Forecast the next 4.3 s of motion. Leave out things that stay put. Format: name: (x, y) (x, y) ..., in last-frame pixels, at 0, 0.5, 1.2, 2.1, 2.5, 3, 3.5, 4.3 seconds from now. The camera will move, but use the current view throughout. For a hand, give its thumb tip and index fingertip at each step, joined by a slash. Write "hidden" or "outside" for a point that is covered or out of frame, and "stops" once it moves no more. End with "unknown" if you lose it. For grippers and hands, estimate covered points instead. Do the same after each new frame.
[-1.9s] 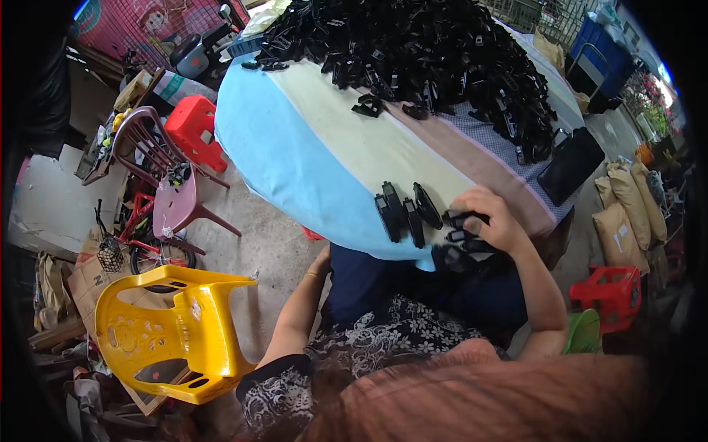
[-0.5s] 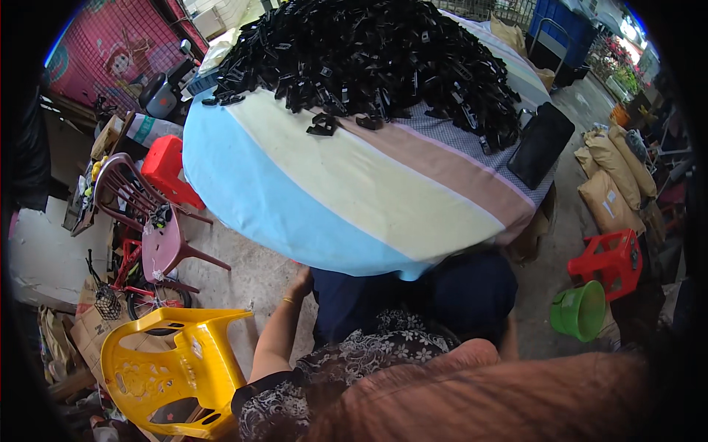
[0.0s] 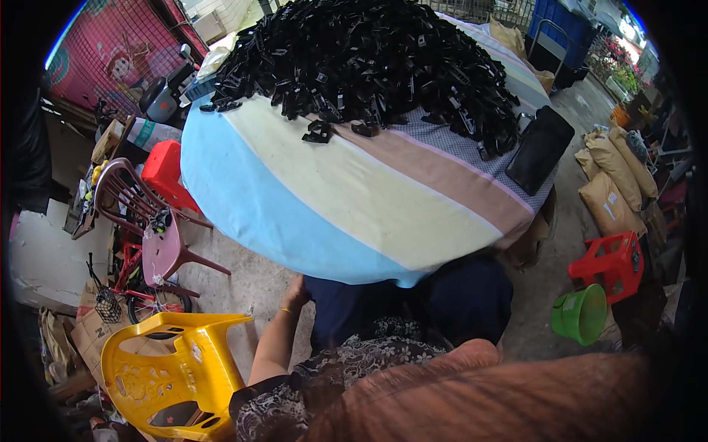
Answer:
black plastic buckle: hidden hidden hidden hidden hidden (374, 150) (387, 163) (395, 184)
left hand: (307, 269)/(320, 269) (316, 256)/(325, 253) (317, 302)/(318, 294) (314, 102)/(321, 95) (316, 109)/(323, 101) (361, 160)/(369, 139) (366, 172)/(374, 162) (338, 134)/(348, 120)
right hand: (507, 291)/(496, 285) (502, 302)/(490, 297) (501, 186)/(500, 171) (413, 156)/(409, 146) (416, 156)/(414, 147) (418, 139)/(410, 124) (421, 164)/(413, 159) (402, 131)/(391, 116)

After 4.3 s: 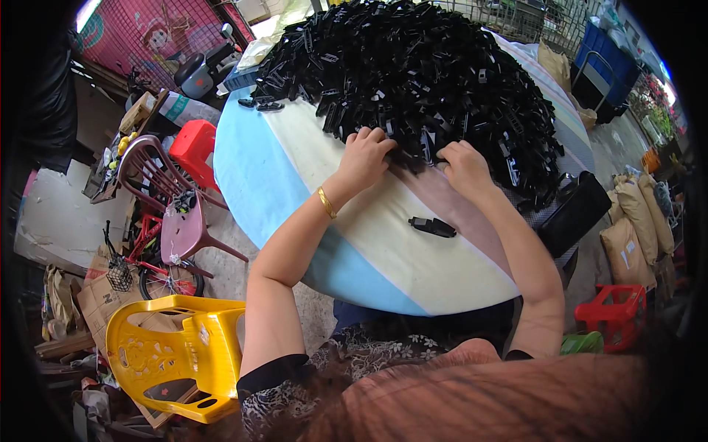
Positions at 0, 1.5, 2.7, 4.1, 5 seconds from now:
black plastic buckle: hidden (430, 190) (432, 243) stops
black plastic buckle: hidden hidden hidden (429, 204) (430, 259)
left hand: (379, 160)/(391, 146) (409, 199)/(416, 186) (389, 137)/(396, 125) (413, 207)/(414, 198) (414, 202)/(422, 195)
right hand: (443, 166)/(435, 150) (461, 191)/(451, 182) (462, 178)/(453, 165) (455, 210)/(449, 200) (462, 189)/(458, 179)

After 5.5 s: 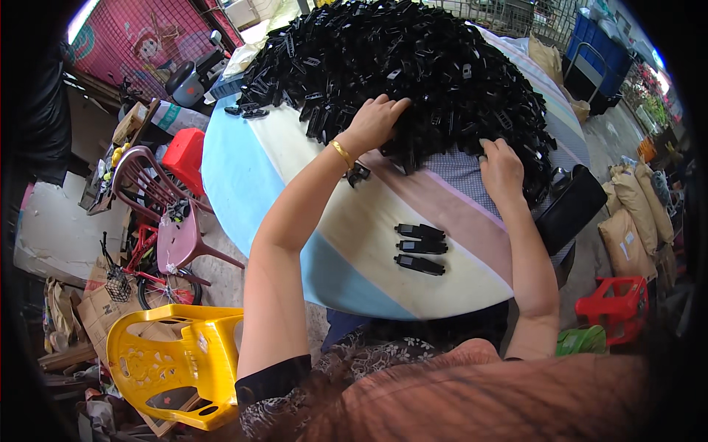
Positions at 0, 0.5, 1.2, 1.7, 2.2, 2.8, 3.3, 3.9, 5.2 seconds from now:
black plastic buckle: hidden (425, 169) (419, 203) (417, 200) (423, 202) (415, 287) stops
black plastic buckle: hidden hidden hidden hidden hidden hidden (352, 118) (422, 203) (417, 275)
left hand: (389, 126)/(406, 103) (405, 179)/(417, 152) (406, 210)/(417, 194) (406, 208)/(408, 195) (404, 211)/(404, 202) (395, 181)/(394, 171) (348, 132)/(348, 114) (408, 211)/(412, 199) (375, 138)/(372, 123)
right hand: (482, 158)/(481, 141) (482, 157)/(479, 134) (438, 199)/(427, 173) (436, 203)/(431, 189) (451, 204)/(444, 197) (455, 188)/(447, 175) (458, 182)/(453, 173) (442, 205)/(433, 192) (450, 187)/(446, 170)

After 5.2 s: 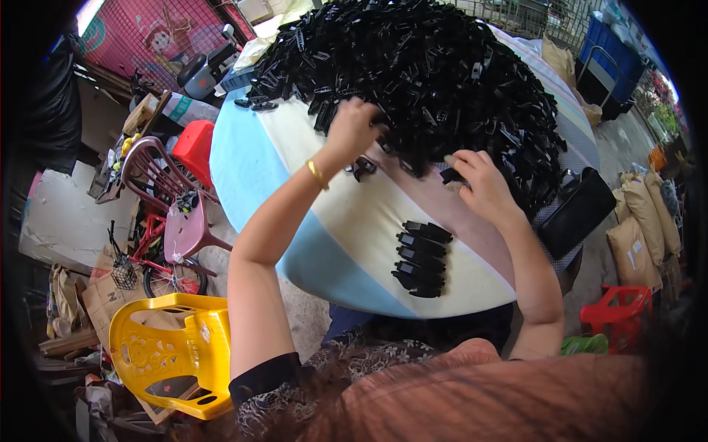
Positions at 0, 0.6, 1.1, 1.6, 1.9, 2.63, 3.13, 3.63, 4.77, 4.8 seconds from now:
black plastic buckle: hidden hidden (432, 195) (416, 199) (425, 196) (426, 230) stops
black plastic buckle: hidden hidden hidden hidden hidden hidden (427, 181) (441, 192) (436, 197) (438, 197)
left hand: (385, 133)/(383, 118) (345, 122)/(346, 108) (420, 194)/(424, 179) (413, 192)/(420, 175) (414, 202)/(419, 190) (413, 173)/(416, 155) (422, 185)/(433, 165) (432, 199)/(434, 184) (424, 204)/(423, 189) (427, 204)/(427, 189)
right hand: (459, 185)/(455, 168) (465, 184)/(465, 174) (465, 178)/(459, 162) (460, 209)/(455, 199) (456, 201)/(445, 189) (482, 172)/(473, 162) (471, 176)/(459, 164) (479, 178)/(479, 164) (470, 202)/(460, 185) (464, 200)/(455, 184)

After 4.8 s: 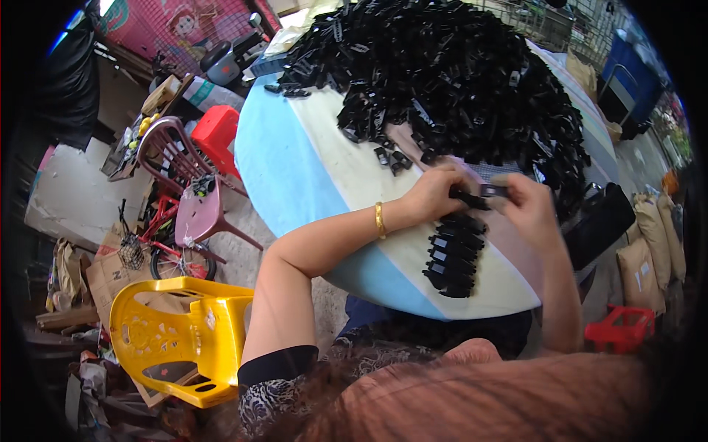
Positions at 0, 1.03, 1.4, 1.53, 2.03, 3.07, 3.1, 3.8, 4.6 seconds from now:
black plastic buckle: (469, 199) (473, 204) (464, 210) (463, 224) (463, 224) (463, 224) (463, 224) (463, 224) hidden
black plastic buckle: hidden hidden hidden hidden hidden (447, 192) (446, 193) (459, 203) (462, 228)
left hand: (457, 205)/(458, 190) (453, 205)/(456, 195) (452, 216)/(454, 206) (445, 210)/(454, 208) (409, 132)/(415, 124) (438, 192)/(452, 178) (436, 191)/(453, 178) (444, 205)/(448, 196) (414, 121)/(423, 114)
right hand: (497, 203)/(491, 186) (500, 210)/(496, 202) (481, 207)/(479, 197) (491, 169)/(489, 157) (501, 166)/(497, 153) (494, 203)/(489, 192) (492, 202)/(487, 191) (473, 207)/(469, 200) (484, 173)/(480, 152)

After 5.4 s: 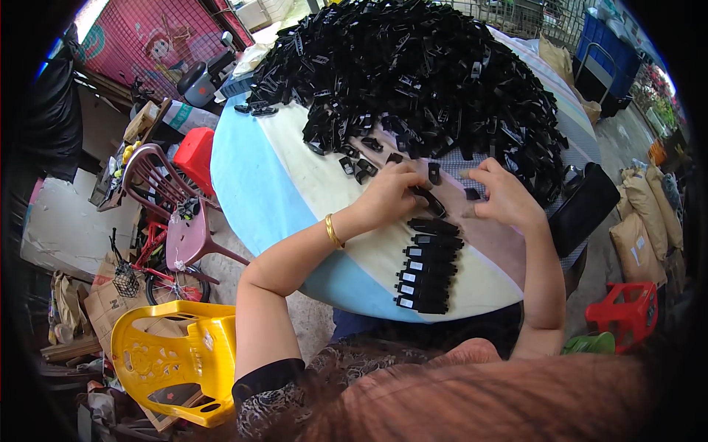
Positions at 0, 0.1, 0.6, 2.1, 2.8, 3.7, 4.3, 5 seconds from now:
black plastic buckle: hidden hidden hidden (420, 164) (428, 189) (436, 215) stops
black plastic buckle: hidden hidden hidden hidden hidden hidden (424, 171) (435, 194)
left hand: (420, 200)/(424, 186) (421, 201)/(423, 188) (419, 211)/(417, 199) (397, 172)/(401, 167) (410, 196)/(413, 184) (359, 140)/(357, 133) (420, 181)/(422, 160) (426, 206)/(424, 187)
right hand: (479, 204)/(466, 177) (476, 204)/(467, 182) (463, 203)/(452, 191) (462, 176)/(450, 168) (464, 188)/(454, 179) (493, 156)/(501, 132) (483, 182)/(489, 168) (462, 179)/(454, 155)

